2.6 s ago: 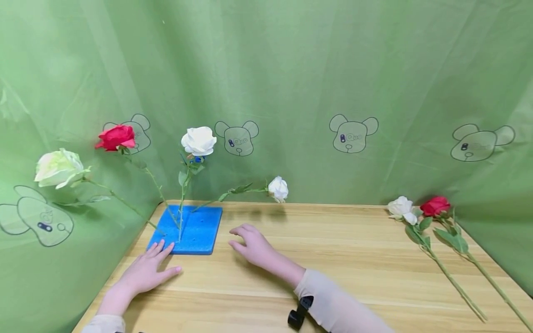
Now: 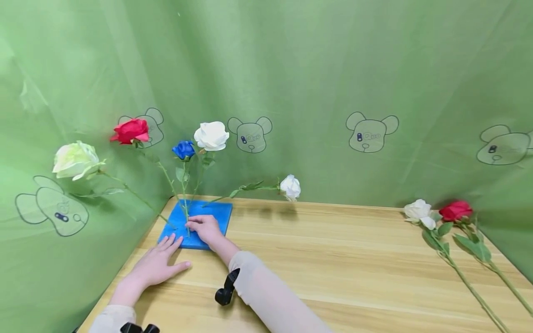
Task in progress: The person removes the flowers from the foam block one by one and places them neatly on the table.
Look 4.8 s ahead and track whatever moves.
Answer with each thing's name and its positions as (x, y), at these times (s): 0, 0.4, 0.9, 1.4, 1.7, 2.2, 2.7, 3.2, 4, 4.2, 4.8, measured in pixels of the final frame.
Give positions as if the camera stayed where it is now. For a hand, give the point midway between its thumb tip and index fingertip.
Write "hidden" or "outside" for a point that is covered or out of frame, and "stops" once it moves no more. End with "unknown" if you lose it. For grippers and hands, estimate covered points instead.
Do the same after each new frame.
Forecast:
blue rose: (183, 178) (182, 178) (174, 181) (183, 182) (188, 182) (228, 198) (248, 196) (264, 199) (296, 203) (308, 205) (332, 206)
right hand: (201, 220) (201, 221) (199, 222) (200, 225) (202, 223) (207, 222) (219, 224) (234, 229) (267, 238) (277, 240) (305, 249)

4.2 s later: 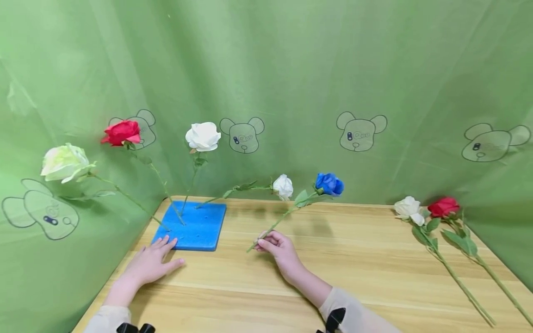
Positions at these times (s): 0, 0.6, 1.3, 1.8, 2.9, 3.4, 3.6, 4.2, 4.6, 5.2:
blue rose: (300, 203) (324, 204) (356, 205) (370, 207) (390, 220) (389, 230) stops
right hand: (271, 240) (298, 248) (340, 260) (369, 261) (409, 265) (415, 267) (418, 265) (425, 267) (428, 261) (414, 239)

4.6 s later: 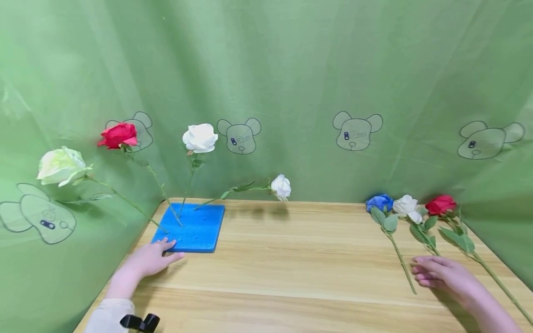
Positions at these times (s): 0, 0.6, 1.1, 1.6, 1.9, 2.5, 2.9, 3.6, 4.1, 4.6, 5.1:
right hand: (426, 259) (411, 237) (383, 228) (344, 227) (320, 227) (278, 227) (260, 224) (228, 225) (221, 217) (221, 208) (222, 202)

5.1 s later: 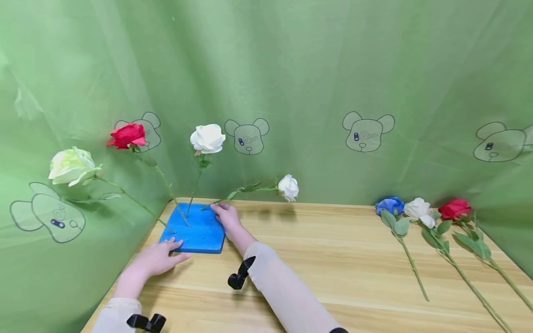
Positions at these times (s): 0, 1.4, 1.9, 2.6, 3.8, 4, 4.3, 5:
small white rose: (252, 190) (251, 192) (252, 193) (259, 181) (265, 181) (267, 183) (274, 188) (300, 203)
right hand: (229, 203) (233, 199) (232, 199) (235, 191) (245, 208) (248, 213) (257, 222) (295, 236)

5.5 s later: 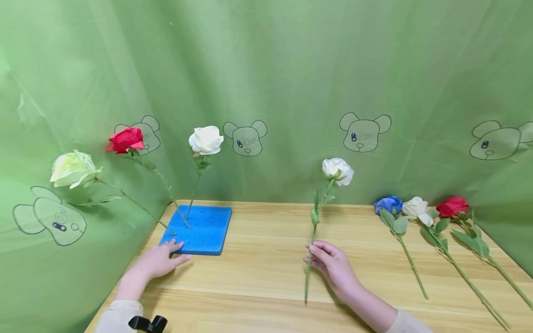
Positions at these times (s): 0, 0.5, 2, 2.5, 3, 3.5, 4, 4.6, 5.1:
small white rose: (316, 211) (346, 217) (372, 233) stops
right hand: (320, 246) (351, 252) (391, 263) (394, 265) (393, 266) (392, 263) (376, 247) (342, 234) (318, 230)

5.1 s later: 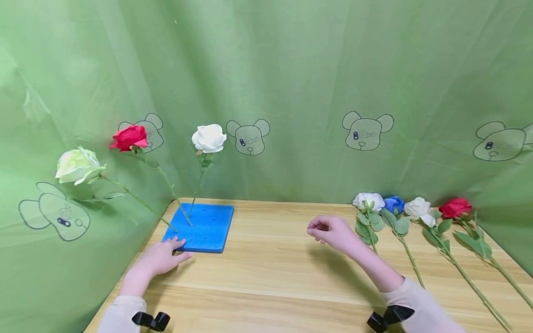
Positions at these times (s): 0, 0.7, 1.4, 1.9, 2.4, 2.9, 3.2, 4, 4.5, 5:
red rose: (158, 167) (158, 167) (158, 167) (158, 167) (158, 167) (158, 167) (158, 167) (158, 169) (163, 171) (175, 168)
right hand: (320, 230) (286, 227) (251, 226) (228, 227) (215, 224) (206, 220) (203, 219) stops

